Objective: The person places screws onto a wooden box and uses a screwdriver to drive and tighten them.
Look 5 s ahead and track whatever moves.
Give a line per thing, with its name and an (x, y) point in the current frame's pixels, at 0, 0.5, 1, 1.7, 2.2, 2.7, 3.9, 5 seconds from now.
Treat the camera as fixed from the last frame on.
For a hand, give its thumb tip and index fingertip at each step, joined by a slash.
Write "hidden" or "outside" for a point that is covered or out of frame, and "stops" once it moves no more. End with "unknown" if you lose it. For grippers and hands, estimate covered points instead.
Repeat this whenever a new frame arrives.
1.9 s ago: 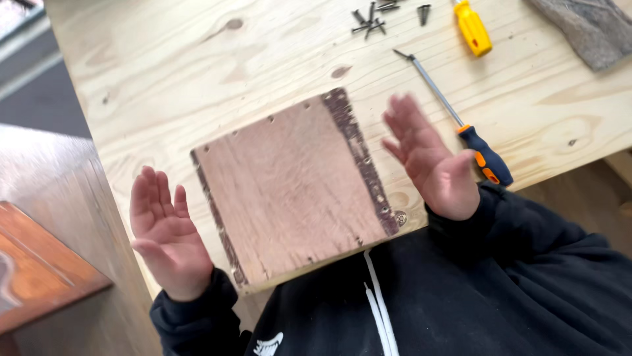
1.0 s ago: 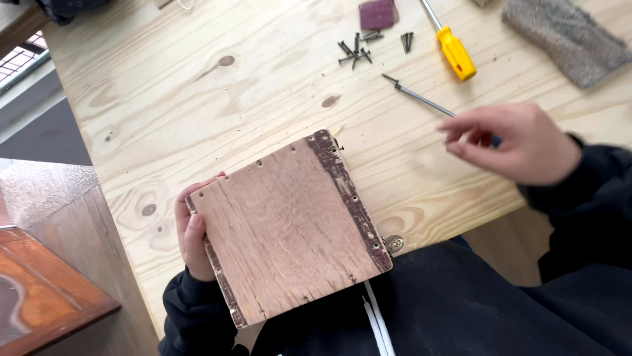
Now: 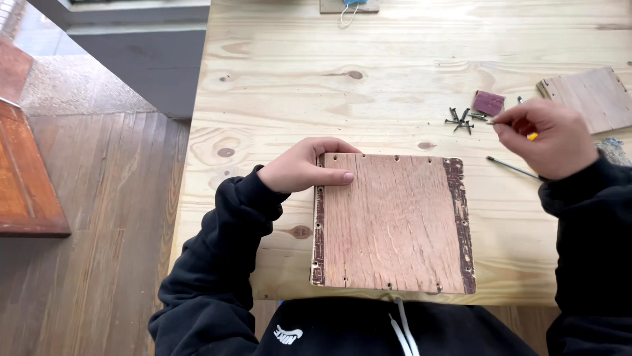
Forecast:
blue and orange screwdriver: (538, 177) hidden hidden (568, 187) (594, 195) (533, 176) (525, 186) (525, 186)
dark screw: (491, 123) (421, 138) (341, 155) stops
right hand: (498, 128)/(496, 124) (345, 143)/(350, 152) (388, 156)/(369, 109) (571, 205)/(584, 187) (548, 179)/(558, 168) (596, 181)/(623, 182) (428, 321)/(420, 314) (563, 143)/(574, 126)

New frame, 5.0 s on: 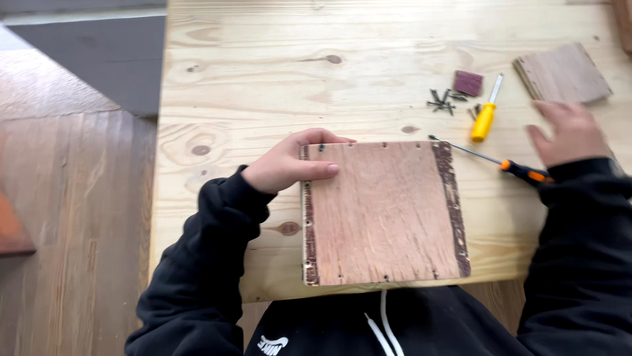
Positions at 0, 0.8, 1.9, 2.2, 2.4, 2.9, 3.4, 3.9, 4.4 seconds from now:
yellow screwdriver: (488, 109) hidden (353, 77) (343, 68) (334, 71) (320, 73) (332, 59) (329, 72) (332, 87)
left hand: (339, 171)/(347, 153) (333, 169)/(340, 151) (336, 171)/(343, 154) (335, 170)/(345, 150) (334, 170)/(347, 149) (329, 170)/(340, 141) (380, 57)/outside (383, 73)/(347, 24) (359, 46)/(325, 8)

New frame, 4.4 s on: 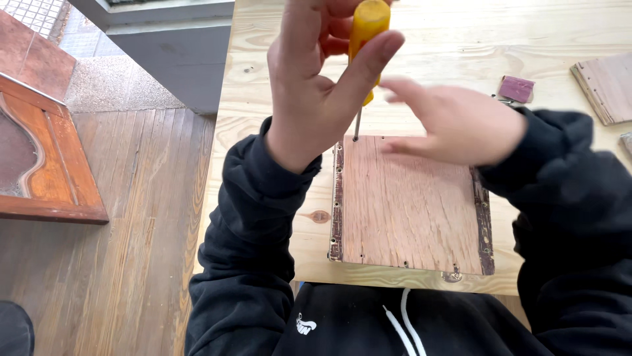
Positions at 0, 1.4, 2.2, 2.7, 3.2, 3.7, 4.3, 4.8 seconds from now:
yellow screwdriver: (364, 69) hidden (400, 70) (386, 74) (371, 79) (355, 77) (369, 68) (345, 66)
right hand: (374, 151)/(367, 94) (394, 173)/(394, 145) stops

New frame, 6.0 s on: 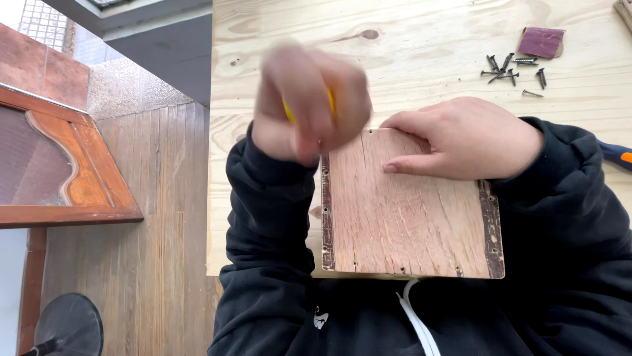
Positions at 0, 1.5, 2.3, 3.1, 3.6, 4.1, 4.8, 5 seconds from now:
yellow screwdriver: (311, 107) (395, 216) (185, 210) (154, 206) (161, 192) (343, 74) (438, 53) (467, 48)
dark screw: hidden hidden (520, 76) (413, 137) (411, 134) (400, 130) (417, 123) (421, 124)
left hand: (325, 181)/(336, 165) (343, 270)/(392, 260) (220, 215)/(143, 230) (61, 260)/(91, 207) (65, 233)/(96, 191) (249, 36)/(286, 0) (440, 30)/(451, 5) (511, 52)/outside
right hand: (390, 165)/(398, 143) (405, 158)/(391, 135) (523, 83)/(524, 74) (448, 113)/(437, 130) (417, 136)/(388, 124) (401, 138)/(387, 106) (405, 133)/(397, 123) (406, 131)/(399, 124)

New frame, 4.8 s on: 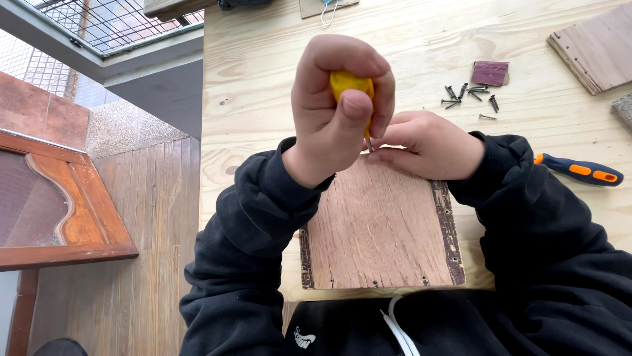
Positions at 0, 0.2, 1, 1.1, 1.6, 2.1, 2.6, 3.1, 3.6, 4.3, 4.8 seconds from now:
yellow screwdriver: (357, 104) (383, 98) (369, 95) (370, 95) (364, 89) (395, 57) (425, 58) (406, 105) (379, 112) (380, 86) (380, 105)
left hand: (351, 92)/(366, 70) (415, 100)/(408, 63) (360, 58)/outside (350, 50)/(375, 6) (384, 58)/(392, 23) (442, 48)/(451, 36) (467, 66)/(452, 71) (430, 86)/(427, 106) (371, 37)/(378, 72) (413, 88)/(402, 94) (368, 61)/(383, 73)
right hand: (373, 159)/(365, 151) (373, 157)/(367, 152) (401, 167)/(359, 139) (405, 168)/(359, 137) (408, 169)/(358, 140) (419, 180)/(376, 151) (435, 171)/(377, 142) (442, 177)/(374, 127) (370, 156)/(356, 151) (375, 151)/(385, 152) (411, 144)/(373, 143)

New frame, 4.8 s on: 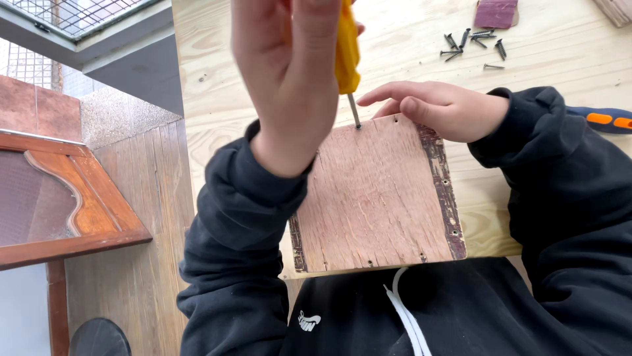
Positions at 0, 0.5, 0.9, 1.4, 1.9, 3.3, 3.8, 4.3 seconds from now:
yellow screwdriver: (345, 59) (357, 70) (367, 81) (326, 60) (268, 66) (182, 145) (190, 142) (218, 106)
dark screw: hidden hidden hidden hidden hidden (461, 73) (403, 109) (397, 108)
right hand: (400, 103)/(360, 105) (390, 113)/(369, 123) (388, 116)/(365, 126) (390, 112)/(369, 119) (501, 4)/outside (457, 76)/(461, 59) (406, 115)/(409, 104) (397, 115)/(397, 112)

